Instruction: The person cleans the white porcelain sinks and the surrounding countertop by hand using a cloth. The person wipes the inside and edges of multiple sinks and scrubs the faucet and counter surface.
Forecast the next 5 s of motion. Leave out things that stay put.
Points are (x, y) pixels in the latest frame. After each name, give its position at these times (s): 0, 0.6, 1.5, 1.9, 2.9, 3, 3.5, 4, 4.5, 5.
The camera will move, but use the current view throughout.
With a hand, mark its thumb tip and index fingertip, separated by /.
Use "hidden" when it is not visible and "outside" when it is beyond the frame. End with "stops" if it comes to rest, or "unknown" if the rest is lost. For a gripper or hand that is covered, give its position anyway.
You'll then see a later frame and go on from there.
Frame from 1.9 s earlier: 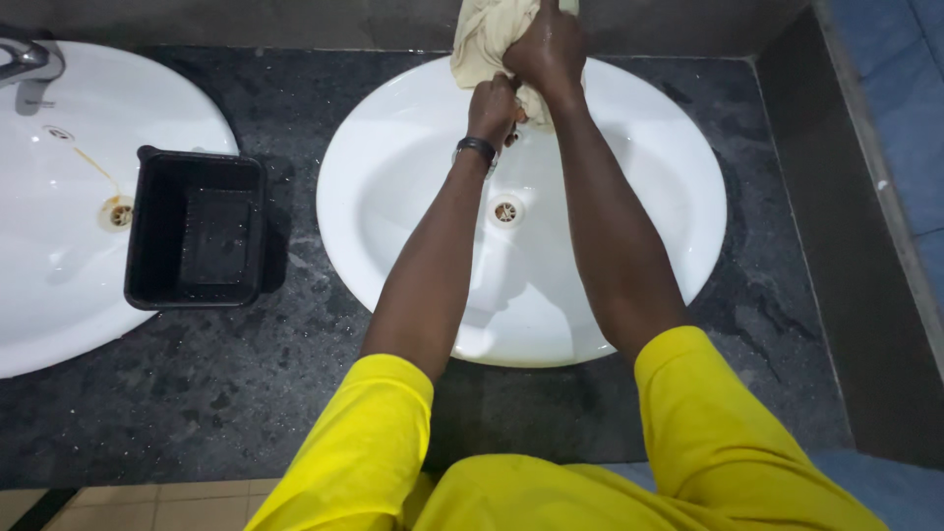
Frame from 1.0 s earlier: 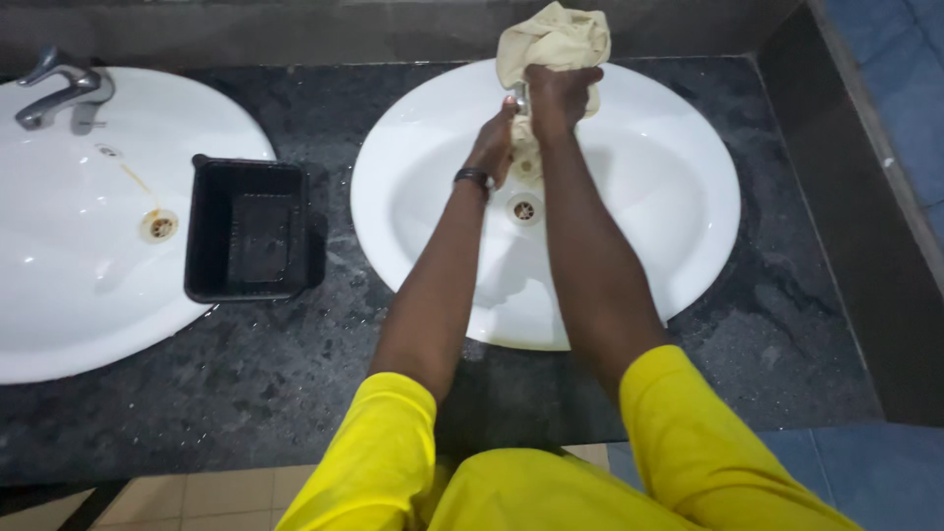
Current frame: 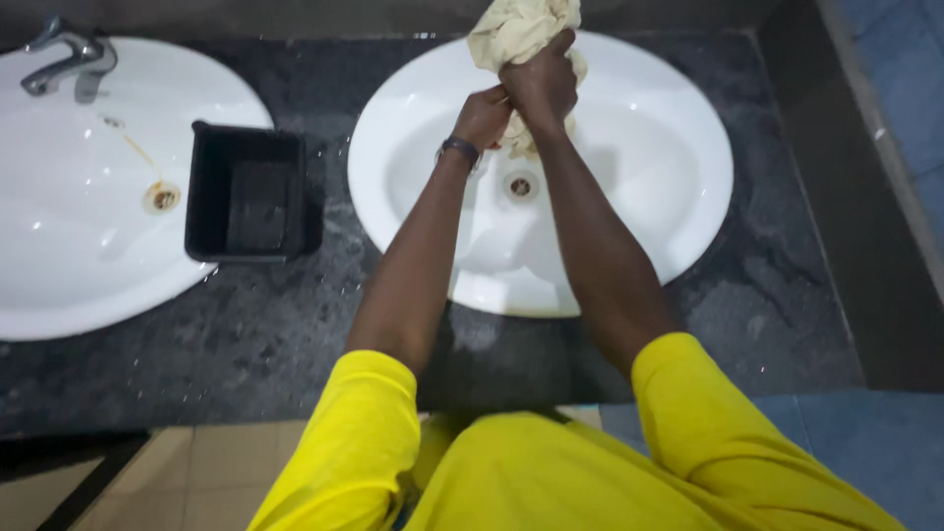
cream cleaning cloth: (524, 41) (418, 171) (397, 202) (417, 238) (517, 276) (496, 283) (608, 282) (375, 216) (427, 130) (417, 204)
left hand: (509, 96)/(517, 103) (388, 106)/(402, 87) (375, 116)/(386, 111) (392, 125)/(399, 127) (492, 262)/(486, 269) (472, 262)/(469, 269) (559, 294)/(564, 284) (333, 183)/(343, 158) (351, 201)/(359, 174) (373, 220)/(382, 213)
right hand: (505, 69)/(564, 36) (406, 209)/(420, 133) (385, 229)/(394, 170) (421, 278)/(405, 216) (507, 324)/(523, 256) (487, 331)/(501, 273) (589, 326)/(609, 243) (349, 248)/(373, 196) (420, 93)/(449, 107) (400, 217)/(417, 210)

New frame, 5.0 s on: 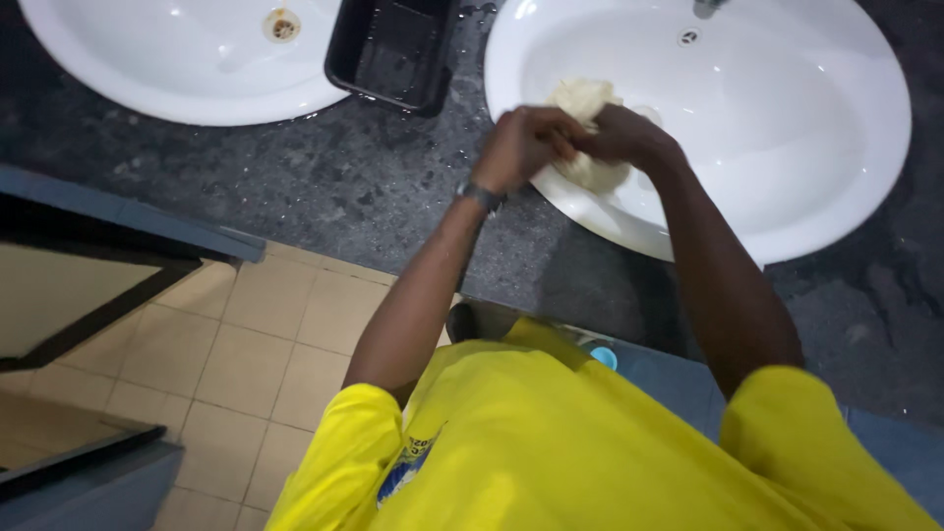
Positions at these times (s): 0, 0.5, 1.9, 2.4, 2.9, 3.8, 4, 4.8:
cream cleaning cloth: (587, 130) (557, 41) (601, 34) (619, 89) (688, 160) (679, 119) (728, 139) (678, 44)
left hand: (562, 138)/(576, 131) (550, 130)/(552, 82) (575, 95)/(576, 50) (568, 119)/(568, 116) (658, 191)/(655, 110) (683, 128)/(656, 108) (697, 139)/(690, 132) (515, 61)/outside
right hand: (567, 141)/(581, 137) (543, 66)/(574, 48) (592, 61)/(623, 29) (623, 131)/(626, 90) (690, 125)/(692, 103) (683, 144)/(692, 86) (728, 188)/(725, 116) (695, 67)/(695, 15)

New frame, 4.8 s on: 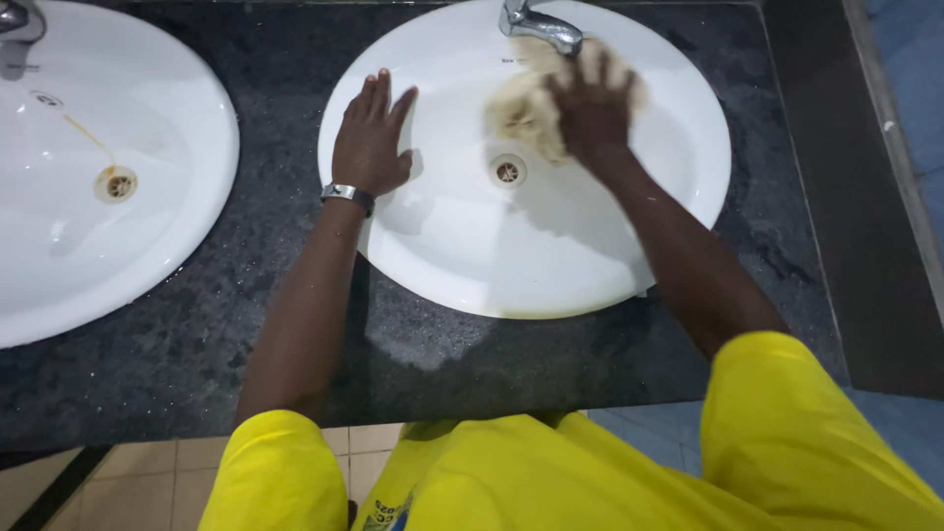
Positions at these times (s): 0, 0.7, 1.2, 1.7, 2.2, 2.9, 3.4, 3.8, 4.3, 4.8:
cream cleaning cloth: (549, 103) (432, 112) (413, 122) (431, 109) (429, 248) (409, 125) (429, 212) (489, 136) (453, 219) (427, 164)
left hand: (405, 156)/(410, 90) (387, 140)/(393, 80) (380, 118)/(350, 44) (360, 81)/(315, 43) (400, 65)/(403, 71) (383, 92)/(363, 57) (409, 110)/(415, 99) (394, 124)/(403, 95) (391, 115)/(410, 98) (386, 113)/(405, 97)
right hand: (571, 118)/(554, 77) (450, 138)/(433, 99) (388, 88)/(402, 69) (430, 73)/(435, 52) (413, 211)/(401, 187) (393, 106)/(388, 84) (431, 218)/(434, 158) (479, 124)/(524, 98) (449, 223)/(444, 176) (419, 168)/(434, 126)

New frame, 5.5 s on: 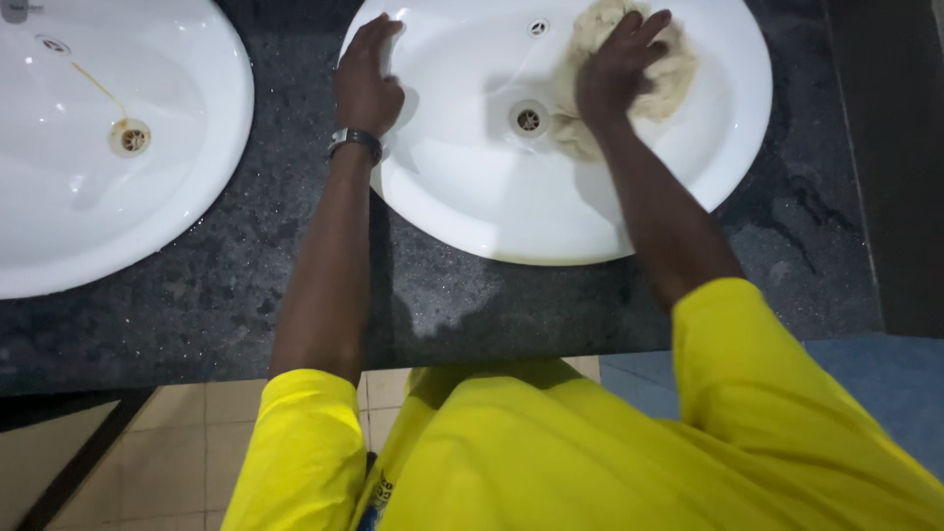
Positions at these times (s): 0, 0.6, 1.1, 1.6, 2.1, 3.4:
cream cleaning cloth: (627, 77) (544, 204) (655, 190) (477, 190) (594, 238) (199, 60)
left hand: (377, 79)/(398, 28) (425, 84)/(419, 23) (413, 87)/(424, 42) (453, 129)/(465, 124) (474, 137)/(455, 108) (139, 145)/(143, 99)
right hand: (600, 56)/(633, 26) (556, 189)/(543, 184) (621, 174)/(638, 151) (475, 226)/(498, 140) (592, 254)/(600, 189) (181, 48)/(226, 31)

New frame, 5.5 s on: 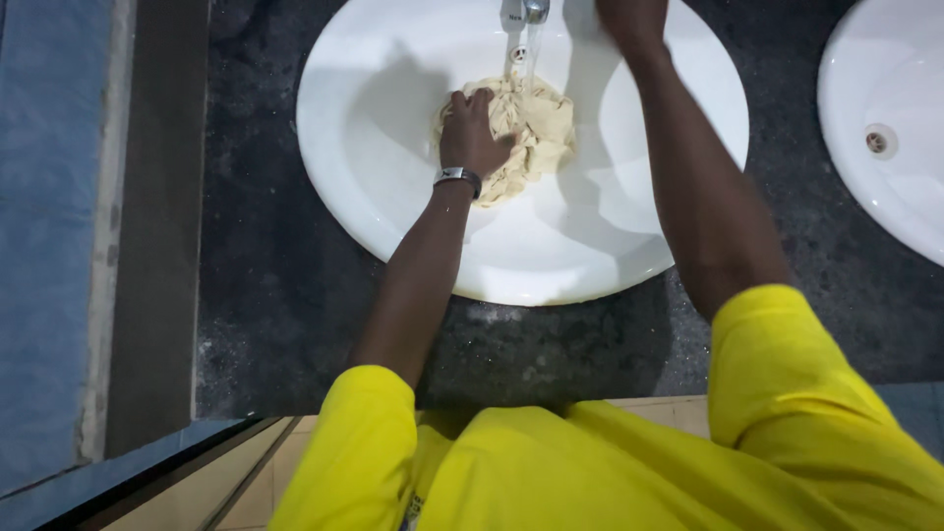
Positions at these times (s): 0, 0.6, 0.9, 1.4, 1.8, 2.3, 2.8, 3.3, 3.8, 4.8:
cream cleaning cloth: (513, 136) (579, 136) (555, 136) (489, 137) (530, 156) (556, 151) (538, 173) (526, 184) (537, 163) (534, 169)
left hand: (514, 138)/(490, 94) (508, 126)/(514, 104) (507, 145)/(511, 126) (463, 95)/(441, 49) (496, 128)/(489, 101) (479, 128)/(471, 116) (487, 146)/(492, 109) (507, 123)/(513, 104) (517, 179)/(512, 119) (501, 149)/(505, 129)
right hand: outside/(597, 5) (615, 74)/(628, 51) (606, 114)/(612, 65) (520, 179)/(537, 121) (575, 103)/(585, 66) (498, 155)/(484, 110) (516, 130)/(508, 99) (502, 168)/(512, 107) (528, 137)/(523, 104) (524, 162)/(513, 97)

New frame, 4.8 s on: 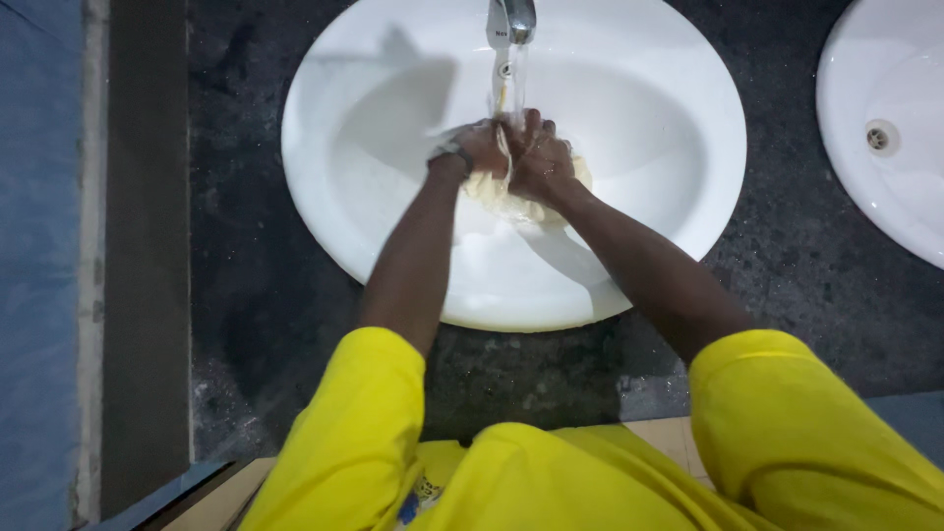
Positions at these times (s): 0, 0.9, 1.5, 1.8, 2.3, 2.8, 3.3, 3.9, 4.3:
cream cleaning cloth: (524, 183) (539, 135) (506, 108) (504, 112) (509, 110) (508, 121) stops
left hand: (491, 165)/(493, 146) (517, 132)/(507, 100) (498, 98)/(497, 79) (492, 95)/(489, 69) (497, 97)/(486, 60) (494, 87)/(494, 72) (474, 64)/(487, 75) stops
right hand: (514, 175)/(499, 113) (521, 165)/(570, 63) (520, 95)/(515, 72) (516, 99)/(531, 72) (519, 100)/(526, 72) (516, 107)/(509, 96) (545, 68)/(513, 76) (541, 77)/(519, 71) (540, 75)/(514, 73)

